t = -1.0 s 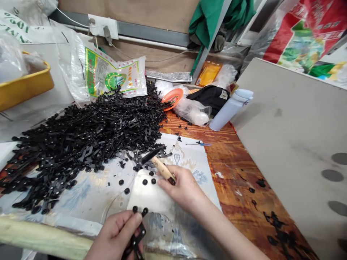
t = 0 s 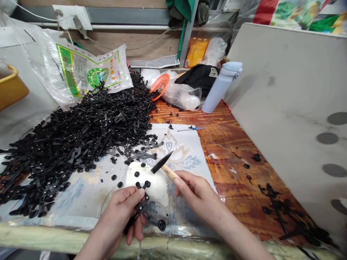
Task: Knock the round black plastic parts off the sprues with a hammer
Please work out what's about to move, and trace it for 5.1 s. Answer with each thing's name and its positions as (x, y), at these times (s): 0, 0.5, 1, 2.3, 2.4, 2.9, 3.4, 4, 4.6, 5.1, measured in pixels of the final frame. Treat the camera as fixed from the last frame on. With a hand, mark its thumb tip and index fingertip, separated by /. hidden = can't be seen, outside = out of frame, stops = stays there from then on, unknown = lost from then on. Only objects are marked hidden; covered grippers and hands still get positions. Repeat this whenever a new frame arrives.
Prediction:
wooden-handled hammer: (172, 176) (173, 176) (172, 177) (166, 170) (153, 184) (156, 180) (139, 172) (161, 168) (164, 173) (165, 172)
black plastic scissor linkage: (139, 208) (140, 206) (140, 207) (145, 218) (145, 230) (133, 217) (115, 202) (124, 200) (127, 198) (127, 197)
left hand: (148, 189)/(144, 211) (149, 187)/(143, 208) (149, 189)/(143, 210) (153, 199)/(140, 216) (152, 206)/(138, 227) (140, 211)/(139, 223) (123, 187)/(118, 200) (134, 186)/(130, 202) (136, 187)/(129, 201) (136, 187)/(129, 204)
right hand: (174, 179)/(176, 194) (176, 181)/(178, 194) (175, 185)/(165, 179) (158, 186)/(160, 187) (150, 200)/(152, 200) (141, 203)/(147, 201) (141, 180)/(140, 183) (163, 172)/(167, 185) (165, 178)/(169, 189) (166, 177)/(170, 188)

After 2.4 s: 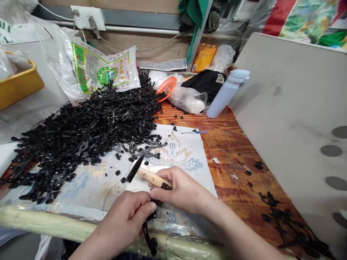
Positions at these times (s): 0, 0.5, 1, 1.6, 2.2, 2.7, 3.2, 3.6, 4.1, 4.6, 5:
wooden-handled hammer: (157, 181) (162, 177) (143, 169) (165, 166) (168, 171) (168, 171) (168, 173) (166, 173) (164, 175) (158, 182) (156, 183)
black plastic scissor linkage: (147, 222) (137, 209) (120, 194) (129, 193) (131, 192) (131, 190) (132, 190) (132, 191) (133, 190) (127, 192) (128, 192)
left hand: (155, 201)/(141, 219) (145, 204)/(142, 216) (128, 181)/(123, 193) (139, 181)/(133, 196) (140, 182)/(133, 195) (140, 182)/(133, 197) (143, 182)/(134, 195) (142, 182)/(133, 193) (143, 182)/(134, 192) (140, 181)/(133, 192) (140, 181)/(132, 192)
right hand: (154, 195)/(156, 195) (146, 196)/(151, 195) (145, 176)/(144, 179) (167, 170)/(170, 183) (168, 176)/(172, 187) (169, 175)/(173, 187) (170, 178)/(171, 189) (169, 178)/(171, 189) (168, 182)/(159, 179) (167, 191)/(157, 174) (167, 189)/(155, 175)

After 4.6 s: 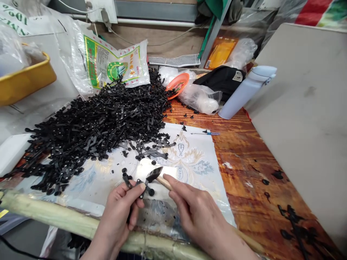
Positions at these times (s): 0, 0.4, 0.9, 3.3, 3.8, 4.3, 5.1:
wooden-handled hammer: (166, 183) (163, 184) (174, 176) (198, 143) stops
right hand: (176, 194)/(164, 175) (176, 193)/(162, 176) (177, 190)/(165, 170) (145, 124)/(150, 112) unknown

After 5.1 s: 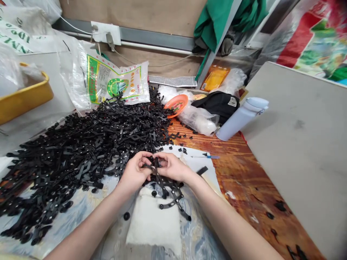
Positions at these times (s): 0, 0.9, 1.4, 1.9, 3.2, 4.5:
black plastic scissor linkage: (165, 184) (180, 241) (180, 241) (202, 214) (215, 220) (215, 220)
black plastic scissor linkage: (175, 199) (184, 216) (184, 216) (200, 196) (205, 202) (205, 202)
left hand: (155, 169)/(152, 157) (135, 227)/(137, 212) (139, 229)/(144, 222) (139, 215)/(146, 203) (143, 218)/(151, 218) (141, 226)/(145, 230)
right hand: (152, 172)/(149, 162) (190, 218)/(186, 212) (207, 210)/(206, 213) (213, 207)/(198, 195) (175, 216)/(172, 224) (169, 229)/(165, 235)

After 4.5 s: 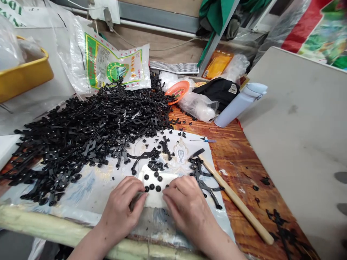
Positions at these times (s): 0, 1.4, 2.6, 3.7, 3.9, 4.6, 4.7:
wooden-handled hammer: (228, 190) (228, 190) (223, 183) (200, 199) (196, 200) (186, 199) (182, 197)
black plastic scissor linkage: (205, 186) (184, 189) (153, 241) (151, 225) (153, 226) stops
left hand: (144, 192)/(147, 194) (173, 210)/(171, 190) (169, 219)/(160, 228) (162, 197)/(158, 209) (164, 197)/(158, 208) (166, 201)/(159, 210) (164, 201)/(158, 211)
right hand: (168, 193)/(164, 198) (212, 211)/(199, 203) (214, 179)/(211, 173) (215, 212)/(201, 196) (210, 214)/(196, 198) (207, 218)/(192, 193) (203, 216)/(189, 191)

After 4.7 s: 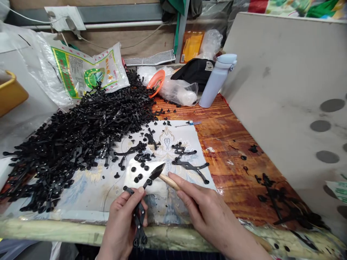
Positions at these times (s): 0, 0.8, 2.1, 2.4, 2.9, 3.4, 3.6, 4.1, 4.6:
wooden-handled hammer: (171, 182) (176, 182) (174, 182) (162, 185) (163, 187) (184, 174) (185, 173) stops
black plastic scissor linkage: (138, 214) (139, 214) (139, 214) (138, 215) (139, 213) (142, 204) (147, 197) (151, 190) (147, 192)
left hand: (145, 187)/(143, 198) (146, 187)/(143, 198) (146, 187)/(144, 198) (147, 188)/(143, 200) (147, 187)/(144, 200) (155, 186)/(152, 207) (158, 181)/(154, 203) (161, 181)/(153, 199) (159, 179)/(157, 195)
right hand: (182, 193)/(168, 174) (186, 193)/(171, 174) (187, 194)/(171, 172) (178, 195)/(162, 176) (180, 198)/(164, 177) (194, 183)/(183, 168) stops

